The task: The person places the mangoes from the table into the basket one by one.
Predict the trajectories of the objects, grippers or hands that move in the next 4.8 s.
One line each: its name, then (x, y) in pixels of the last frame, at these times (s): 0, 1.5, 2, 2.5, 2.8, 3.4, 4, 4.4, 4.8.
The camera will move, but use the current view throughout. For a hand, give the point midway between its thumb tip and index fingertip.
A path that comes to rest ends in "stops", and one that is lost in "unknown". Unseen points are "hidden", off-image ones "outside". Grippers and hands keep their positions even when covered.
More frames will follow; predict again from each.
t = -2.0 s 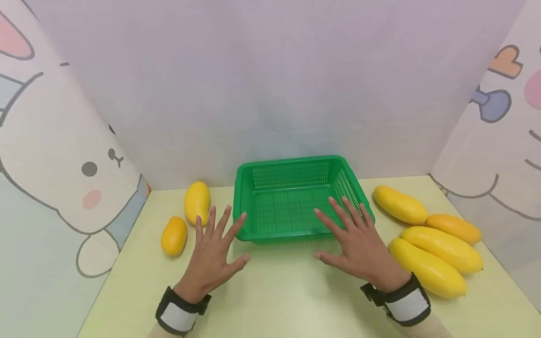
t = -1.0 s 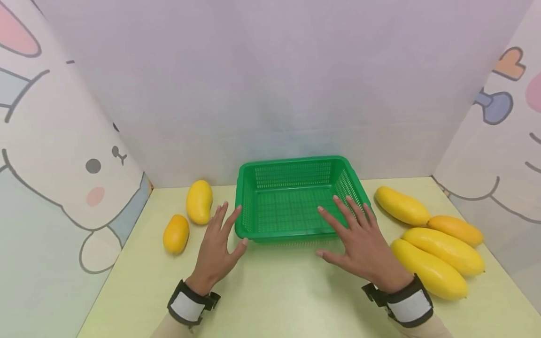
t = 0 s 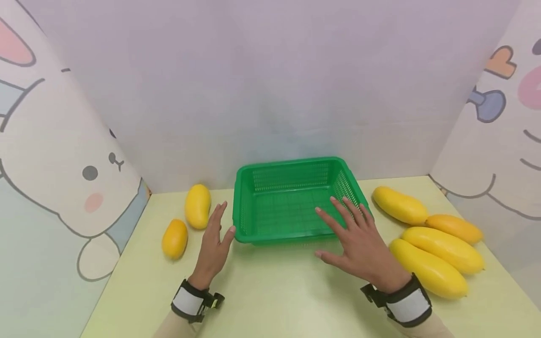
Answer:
left hand: (234, 214) (232, 198) (239, 195) (240, 198) stops
right hand: (320, 230) (325, 226) (326, 226) (326, 226) (326, 226) (325, 226) (327, 224) (329, 223) (334, 220)

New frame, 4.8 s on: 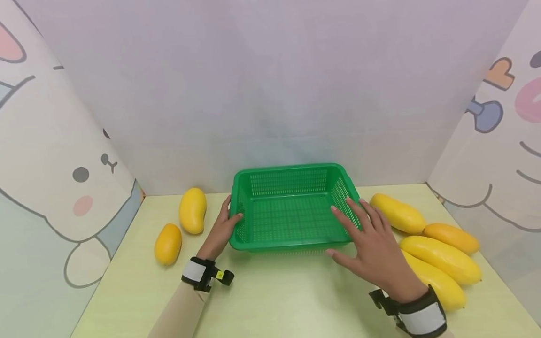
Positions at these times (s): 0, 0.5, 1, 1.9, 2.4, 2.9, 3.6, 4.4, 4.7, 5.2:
right hand: (333, 228) (339, 225) (347, 222) (356, 222) (358, 222) (361, 222) (365, 223) (371, 228) (375, 230) (383, 230)

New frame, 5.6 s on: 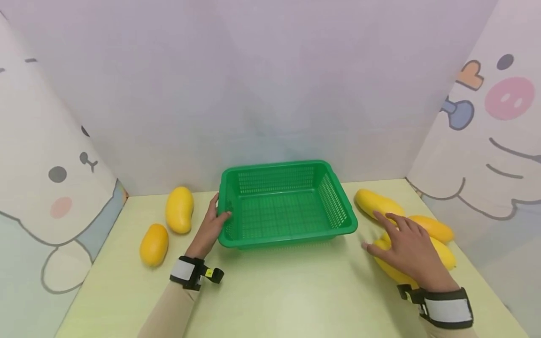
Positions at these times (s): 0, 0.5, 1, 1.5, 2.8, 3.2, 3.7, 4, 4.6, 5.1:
large yellow mango: (408, 270) (408, 270) (408, 270) (408, 270) (402, 270) (401, 267) (407, 260) (406, 253) (400, 252) (393, 251)
right hand: (370, 228) (374, 239) (375, 244) (373, 248) (375, 255) (374, 254) (379, 245) (376, 238) (370, 236) (364, 235)

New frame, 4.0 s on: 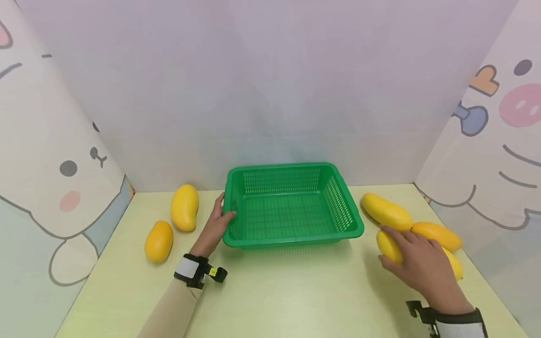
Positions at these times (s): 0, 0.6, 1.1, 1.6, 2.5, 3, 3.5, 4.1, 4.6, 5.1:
large yellow mango: (413, 260) (407, 258) (400, 257) (393, 255) (380, 250) (375, 246) (367, 240) (360, 231) (348, 222) (335, 214)
right hand: (382, 243) (376, 240) (369, 239) (363, 239) (351, 234) (347, 231) (340, 226) (334, 219) (325, 212) (313, 206)

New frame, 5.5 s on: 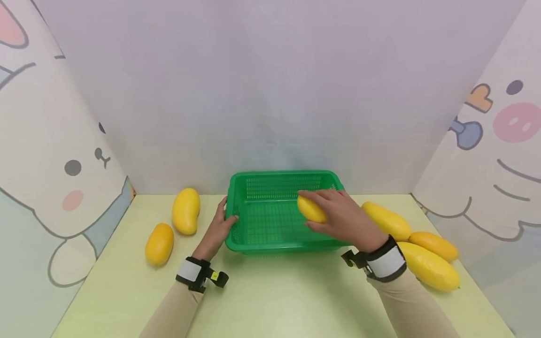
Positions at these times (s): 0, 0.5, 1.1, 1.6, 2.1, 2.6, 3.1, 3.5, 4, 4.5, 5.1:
large yellow mango: (326, 214) (309, 213) (298, 209) (292, 206) (287, 200) (281, 196) (273, 195) (271, 197) (269, 201) stops
right hand: (306, 209) (290, 210) (279, 208) (274, 205) (270, 199) (265, 195) (258, 196) (256, 198) (253, 202) (251, 204) (249, 206)

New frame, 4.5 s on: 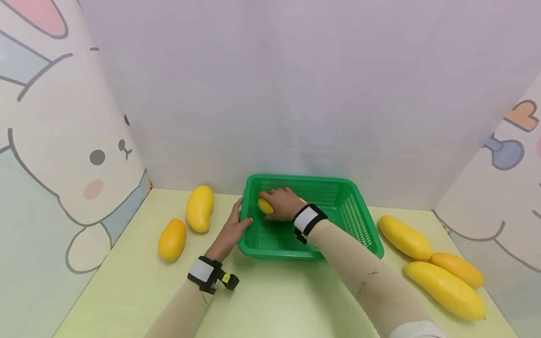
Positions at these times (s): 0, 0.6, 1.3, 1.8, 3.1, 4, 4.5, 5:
right hand: (265, 207) (263, 208) (264, 210) (264, 209) (266, 206) (275, 198) (286, 196) (297, 193)

